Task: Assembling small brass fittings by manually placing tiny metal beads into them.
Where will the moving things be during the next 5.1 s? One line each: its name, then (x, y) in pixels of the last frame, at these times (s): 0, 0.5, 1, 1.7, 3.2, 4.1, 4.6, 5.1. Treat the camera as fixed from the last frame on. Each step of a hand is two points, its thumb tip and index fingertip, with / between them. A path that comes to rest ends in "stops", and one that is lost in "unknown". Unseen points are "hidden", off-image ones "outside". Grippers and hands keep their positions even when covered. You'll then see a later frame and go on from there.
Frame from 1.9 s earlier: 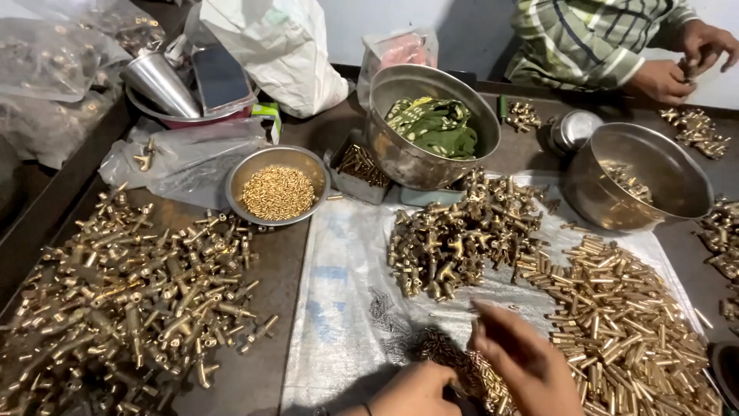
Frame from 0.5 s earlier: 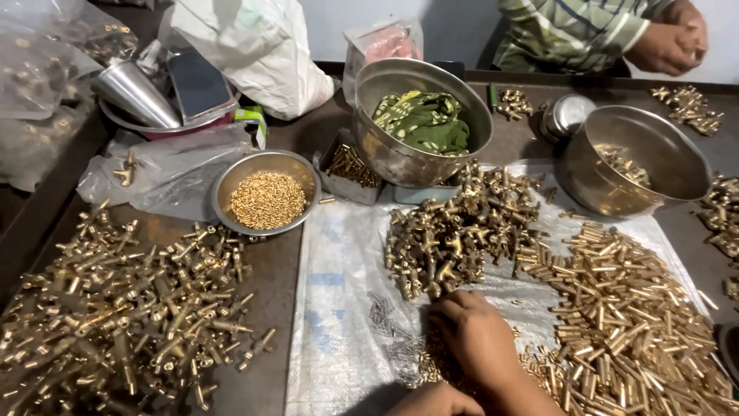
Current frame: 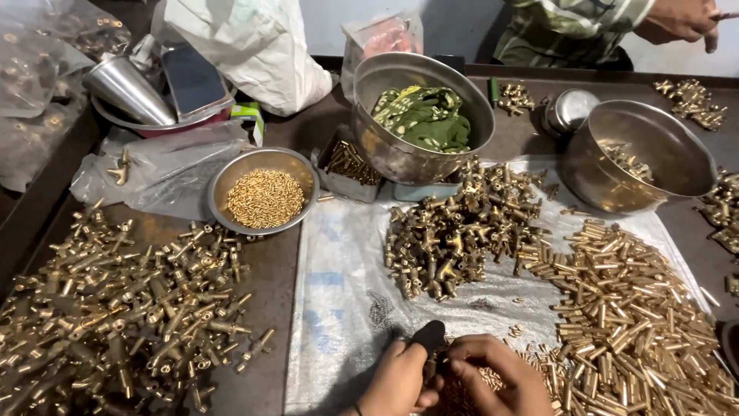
brass valve fitting: hidden hidden (472, 270) (442, 350) (450, 372) (456, 385) (456, 399) (435, 380)
left hand: (430, 335)/(440, 362) (429, 346)/(438, 364) (446, 358)/(456, 372) (445, 375)/(451, 339) (449, 397)/(459, 380) (455, 409)/(467, 398) (455, 375)/(462, 386) (434, 354)/(449, 385)
right hand: (460, 365)/(458, 354) (449, 372)/(456, 361) (474, 283)/(474, 258) (479, 370)/(472, 344) (518, 280)/(532, 264) (483, 374)/(478, 360) (528, 320)/(524, 306) (517, 317)/(512, 300)

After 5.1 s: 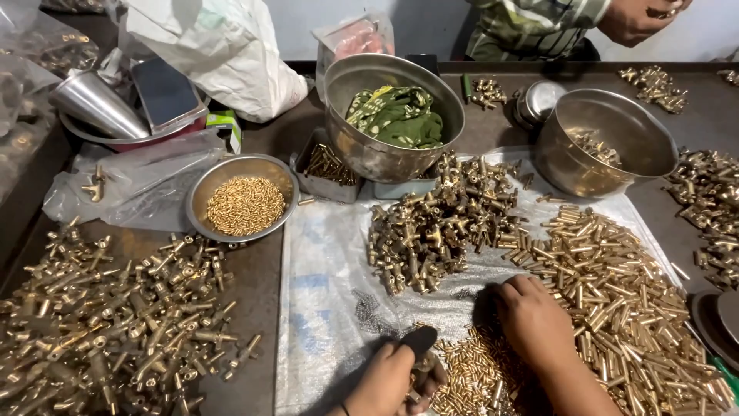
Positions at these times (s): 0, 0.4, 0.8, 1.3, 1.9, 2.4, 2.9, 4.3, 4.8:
brass valve fitting: hidden hidden hidden (448, 273) (441, 319) (435, 365) (440, 376) (436, 374) (431, 377)
left hand: (421, 346)/(437, 375) (415, 337)/(431, 364) (425, 343)/(434, 365) (426, 354)/(436, 336) (454, 396)/(465, 383) (438, 387)/(439, 371) (444, 402)/(450, 379) (440, 390)/(446, 377) (447, 383)/(452, 390)
right hand: (499, 304)/(494, 288) (441, 368)/(442, 356) (441, 358)/(444, 344) (460, 280)/(461, 266) (396, 310)/(394, 292) (449, 368)/(451, 357) (459, 386)/(458, 377) (469, 359)/(462, 352) (452, 378)/(462, 374)

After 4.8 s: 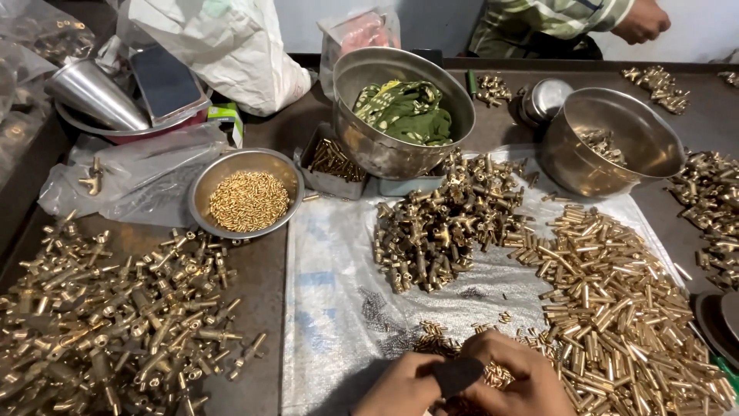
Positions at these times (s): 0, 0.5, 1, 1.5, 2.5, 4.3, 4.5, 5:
heap of dark brass fittings: (447, 223) (447, 223) (447, 223) (447, 223) (447, 223) (436, 212) (432, 223) (436, 236)
brass valve fitting: (439, 376) (433, 379) (426, 366) (419, 370) (429, 368) hidden hidden hidden
left hand: (455, 382)/(460, 389) (443, 350)/(452, 361) (430, 324)/(442, 362) (424, 330)/(434, 352) (437, 337)/(439, 368) unknown
right hand: (462, 377)/(471, 374) (524, 307)/(522, 294) (507, 319)/(503, 302) (440, 367)/(445, 353) (452, 376)/(452, 359) (505, 161)/(512, 154) (496, 145)/(495, 144) (487, 192)/(478, 192)

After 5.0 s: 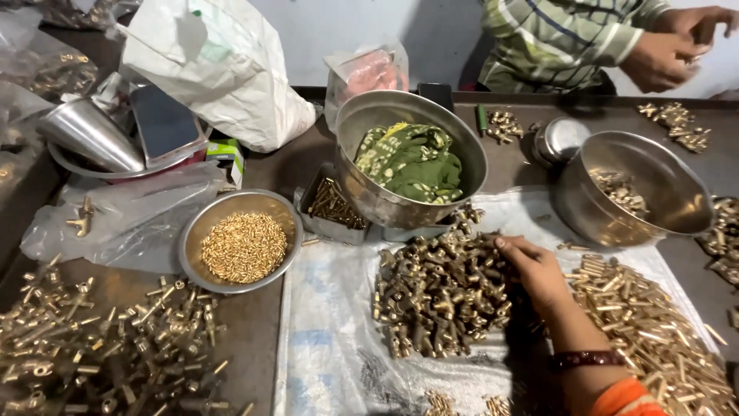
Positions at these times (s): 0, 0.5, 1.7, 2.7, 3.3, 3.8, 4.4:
heap of dark brass fittings: (445, 290) (449, 307) stops
brass valve fitting: hidden hidden hidden (513, 356) (488, 410) outside outside
right hand: (501, 244)/(491, 242) (535, 322)/(530, 299) (515, 380)/(527, 357) (527, 368)/(531, 354) (550, 396)/(546, 373) (538, 415)/(538, 387) outside

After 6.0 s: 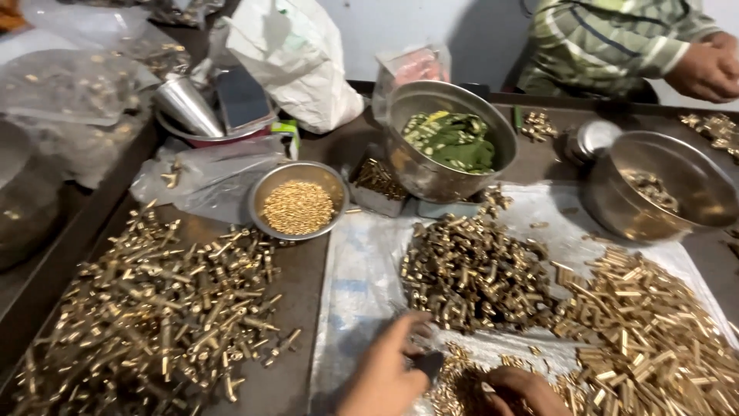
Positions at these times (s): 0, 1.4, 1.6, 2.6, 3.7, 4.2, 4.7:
brass valve fitting: (423, 341) (307, 289) (406, 318) (440, 364) (420, 358) (423, 365) (433, 372)
left hand: (416, 377)/(423, 317) (279, 301)/(300, 267) (375, 314)/(389, 300) (395, 364)/(406, 341) (419, 365)/(419, 308) (422, 365)/(432, 313) (420, 370)/(416, 303)
right hand: (494, 389)/(495, 373) (430, 364)/(430, 336) (417, 345)/(426, 313) (452, 369)/(447, 373) unknown

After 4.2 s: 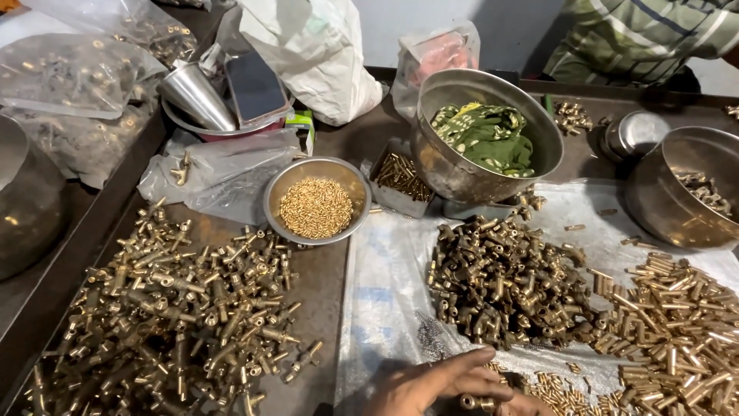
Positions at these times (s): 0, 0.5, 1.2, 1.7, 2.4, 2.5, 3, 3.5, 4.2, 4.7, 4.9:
brass valve fitting: (477, 403) (473, 393) (481, 404) (480, 404) (470, 382) (469, 380) (474, 390) (449, 371) (485, 386) (515, 398) (495, 409)
left hand: (476, 404)/(484, 342) (467, 402)/(460, 325) (470, 402)/(465, 334) (471, 400)/(465, 330) (462, 401)/(454, 323) (458, 401)/(454, 325) (453, 411)/(470, 367) (429, 394)/(451, 345) (145, 348)/(147, 288) outside/(494, 378) outside/(496, 402)

